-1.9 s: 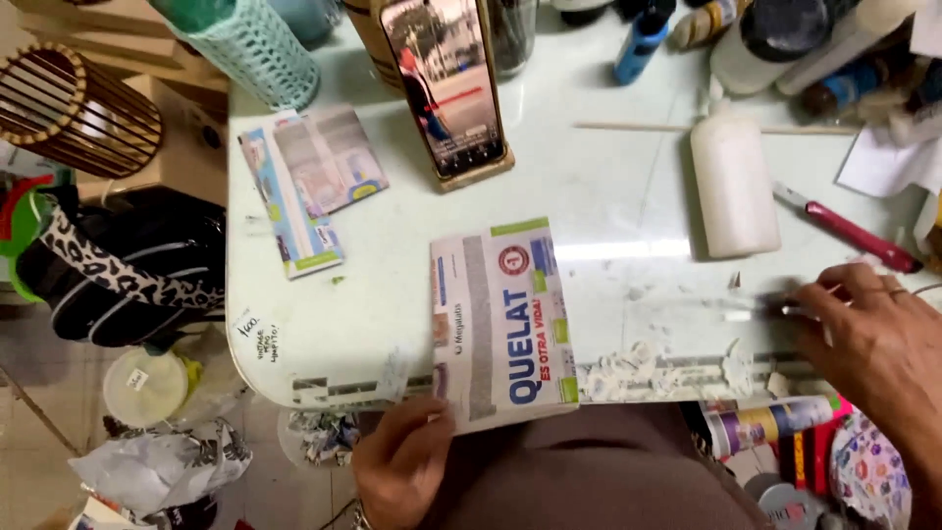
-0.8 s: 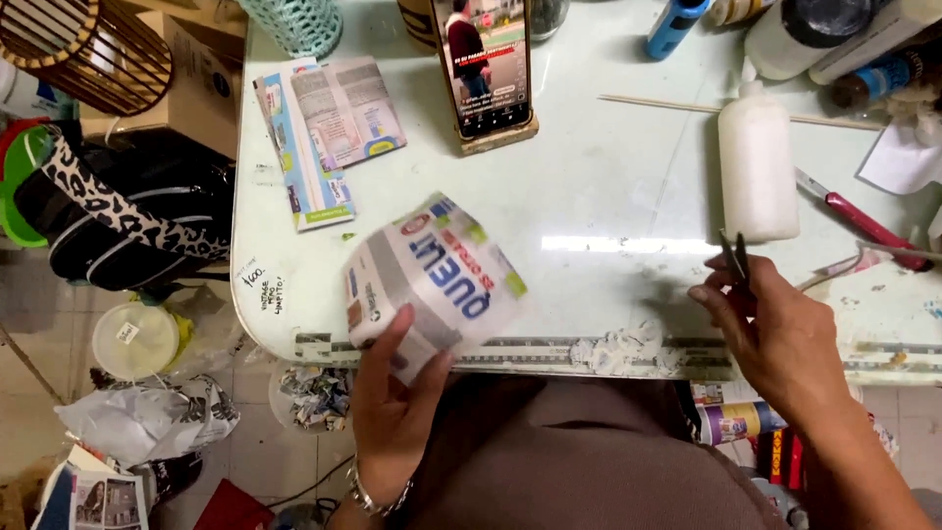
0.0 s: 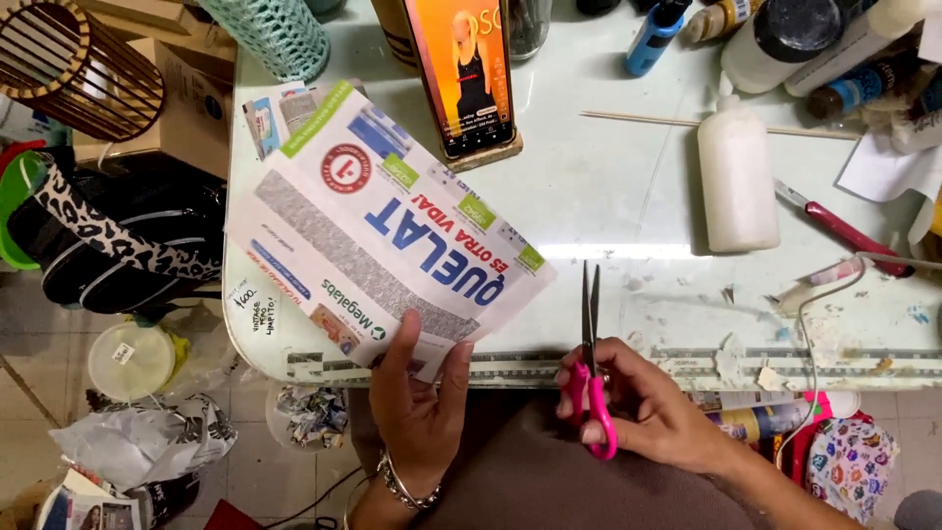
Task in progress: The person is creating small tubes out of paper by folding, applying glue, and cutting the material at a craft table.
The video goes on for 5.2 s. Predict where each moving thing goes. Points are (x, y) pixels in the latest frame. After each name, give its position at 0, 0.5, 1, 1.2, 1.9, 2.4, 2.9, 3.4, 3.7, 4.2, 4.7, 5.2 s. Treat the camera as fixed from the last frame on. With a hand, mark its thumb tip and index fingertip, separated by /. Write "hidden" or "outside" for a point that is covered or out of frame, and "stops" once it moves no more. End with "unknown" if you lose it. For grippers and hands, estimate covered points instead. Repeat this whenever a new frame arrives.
folded QUELAT printed paper: (386, 236) (405, 245) (418, 255) (414, 248) (426, 248) (510, 273) (480, 258) (498, 302) (496, 381) (462, 338) (479, 343) (481, 341)
pink-handled scissors: (590, 362) (567, 366) (567, 362) (569, 361) (584, 369) (555, 378) (545, 364) (574, 404) (585, 461) (648, 297) (584, 340) (585, 333)
left hand: (460, 354)/(414, 319) (468, 364)/(424, 329) (471, 365)/(425, 328) (471, 364)/(426, 327) (445, 355)/(427, 296) (478, 348)/(456, 320) (470, 359)/(466, 337) (464, 394)/(416, 334) (506, 430)/(481, 275) (396, 291)/(391, 291) (406, 307)/(399, 317) (406, 305)/(399, 318)
right hand: (583, 432)/(565, 372) (563, 431)/(542, 372) (561, 427)/(544, 377) (564, 427)/(547, 378) (583, 447)/(555, 357) (560, 438)/(535, 338) (557, 423)/(534, 317) (617, 449)/(553, 366) (643, 477)/(555, 424) (636, 383)/(619, 291) (588, 416)/(568, 338) (591, 413)/(569, 330)

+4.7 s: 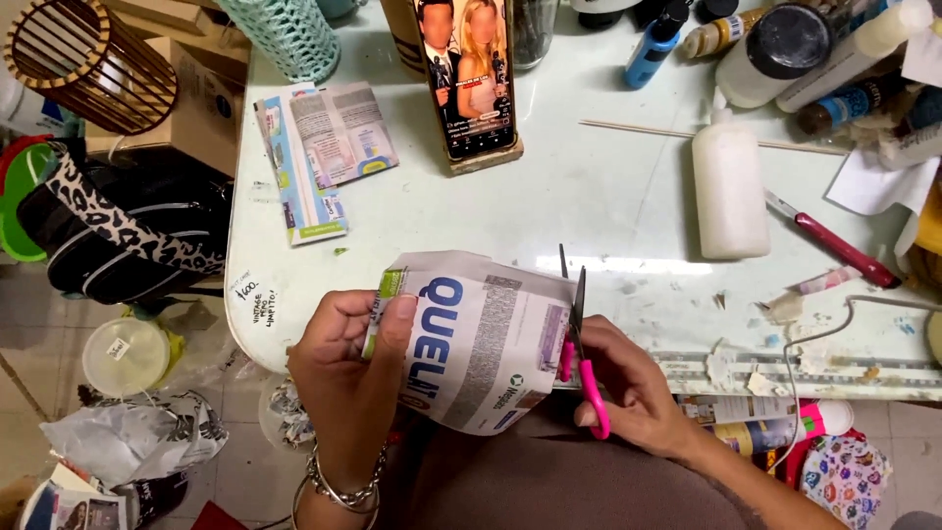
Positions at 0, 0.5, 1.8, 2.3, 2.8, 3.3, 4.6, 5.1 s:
folded QUELAT printed paper: (474, 339) (476, 337) (457, 299) (479, 324) (486, 330) (494, 333) (537, 323) (540, 342)
pink-handled scissors: (575, 339) (577, 330) (617, 254) (604, 251) (595, 264) stops
left hand: (405, 301)/(398, 311) (405, 300)/(398, 312) (382, 282)/(325, 239) (420, 316)/(387, 273) (425, 318)/(400, 272) (443, 322)/(425, 281) (487, 352)/(491, 340) (454, 349)/(487, 344)
right hand: (578, 415)/(561, 339) (580, 411)/(562, 331) (628, 301)/(638, 252) (644, 286)/(631, 240) (651, 263)/(641, 225) (550, 272)/(547, 264) (604, 333)/(576, 296) (618, 339)/(581, 304)

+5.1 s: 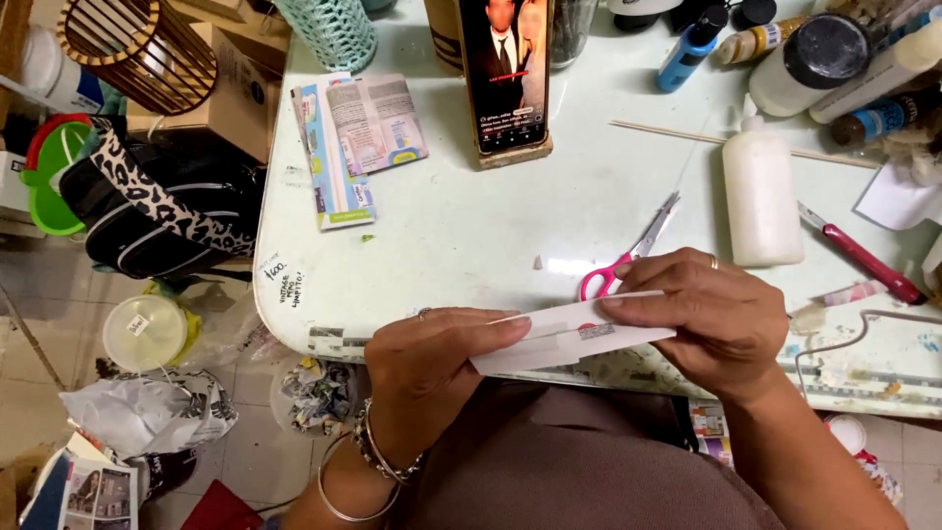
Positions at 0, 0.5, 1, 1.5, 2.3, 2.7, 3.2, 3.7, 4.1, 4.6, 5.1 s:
folded QUELAT printed paper: (571, 333) (572, 336) (551, 344) (549, 339) (517, 331) (504, 323) (470, 335) (472, 339) (479, 344) stops
pink-handled scissors: (631, 256) (631, 256) (631, 256) (631, 256) (631, 256) (647, 263) (660, 269) (662, 260) (643, 300) stops
left hand: (483, 336)/(519, 331) (476, 337)/(521, 331) (520, 319)/(499, 331) (537, 309)/(518, 300) (498, 291)/(502, 273) (479, 275)/(483, 271) (454, 280)/(461, 273) (461, 286)/(460, 297) (466, 294)/(459, 310) (473, 295)/(459, 316) (477, 296)/(466, 315)
right hand: (651, 333)/(613, 298) (644, 334)/(614, 310) (603, 314)/(604, 300) (589, 307)/(595, 300) (658, 264)/(662, 232) (600, 298)/(618, 276) (648, 321)/(669, 265) (668, 308)/(679, 266) (672, 347)/(662, 282) (667, 335)/(655, 281) (671, 326)/(658, 280)

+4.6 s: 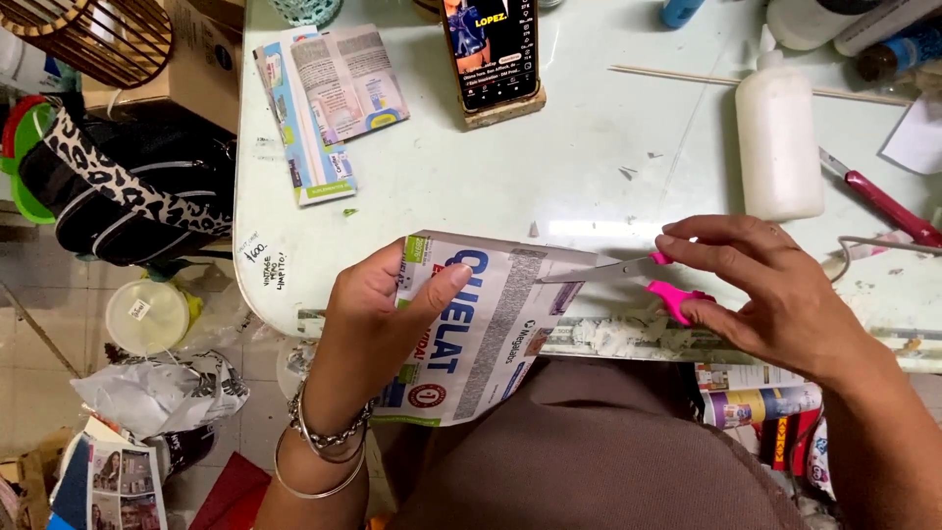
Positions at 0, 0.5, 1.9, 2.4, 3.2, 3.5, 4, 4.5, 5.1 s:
folded QUELAT printed paper: (478, 327) (478, 326) (494, 331) (508, 325) (503, 327) (509, 328) stops
pink-handled scissors: (645, 271) (645, 269) (632, 268) (628, 265) (617, 261) (609, 262) stops
left hand: (461, 273)/(448, 296) (465, 274)/(455, 295) (494, 277)/(473, 297) (513, 279)/(474, 307) (516, 275)/(477, 303) (526, 276)/(479, 301) (529, 275)/(471, 302) (538, 279)/(469, 303) (541, 281)/(470, 303)
right hand: (675, 305)/(662, 247) (679, 294)/(665, 245) (664, 296)/(648, 243) (663, 294)/(642, 241) (658, 292)/(639, 246) (655, 289)/(631, 243) (649, 294)/(629, 246) (644, 292)/(623, 246) (641, 289)/(623, 239)

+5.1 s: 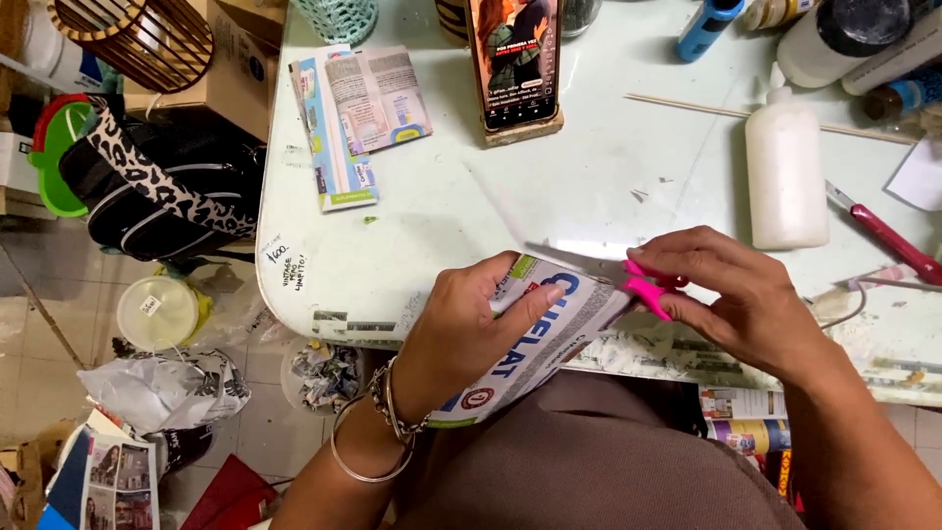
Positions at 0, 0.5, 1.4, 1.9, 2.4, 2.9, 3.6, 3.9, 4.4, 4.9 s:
folded QUELAT printed paper: (527, 339) (487, 320) (584, 397) (550, 422) (463, 357) (500, 319) (476, 293) stops
pink-handled scissors: (618, 274) (690, 238) (715, 261) stops
white glue squeeze bottle: (787, 169) (787, 169) (787, 169) (787, 169) (787, 169) (787, 169) (826, 196) (715, 251) (612, 234) (630, 233)
thin paper strip: (497, 206) (497, 206) (497, 206) (425, 224) (671, 212) (685, 257) stops
left hand: (556, 290)/(488, 308) (513, 279)/(529, 236) (560, 406)/(603, 426) (492, 505)/(524, 467) (409, 314)/(443, 314) (553, 289)/(539, 233) (557, 310)/(562, 271) (564, 307)/(548, 247) (559, 310)/(549, 268) (559, 308)/(548, 270)
right hand: (652, 304)/(637, 255) (705, 272)/(704, 250) (598, 313)/(580, 251) (444, 331)/(425, 256) (604, 323)/(659, 239) (753, 255)/(785, 195) (897, 244)/(908, 313) (767, 263)/(844, 229) (611, 245)/(685, 214) (635, 244)/(735, 223)

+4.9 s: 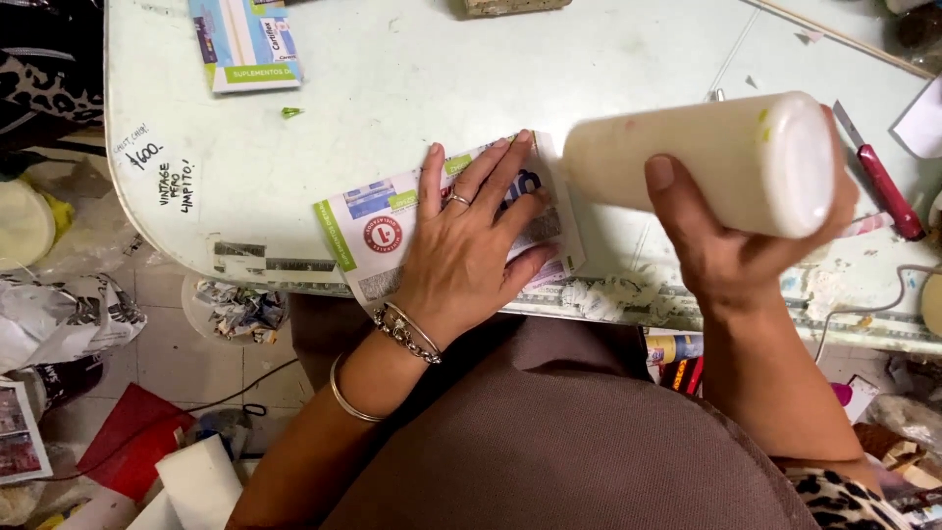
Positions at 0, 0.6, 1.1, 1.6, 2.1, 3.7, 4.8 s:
white glue squeeze bottle: (692, 162) (708, 145) (713, 150) (701, 140) (705, 146) (747, 307) (726, 248)
right hand: (660, 173)/(833, 158) (670, 153)/(840, 141) (676, 158)/(850, 142) (660, 145)/(832, 130) (669, 149)/(843, 141) (730, 310)/(835, 284) (721, 301)/(782, 206)

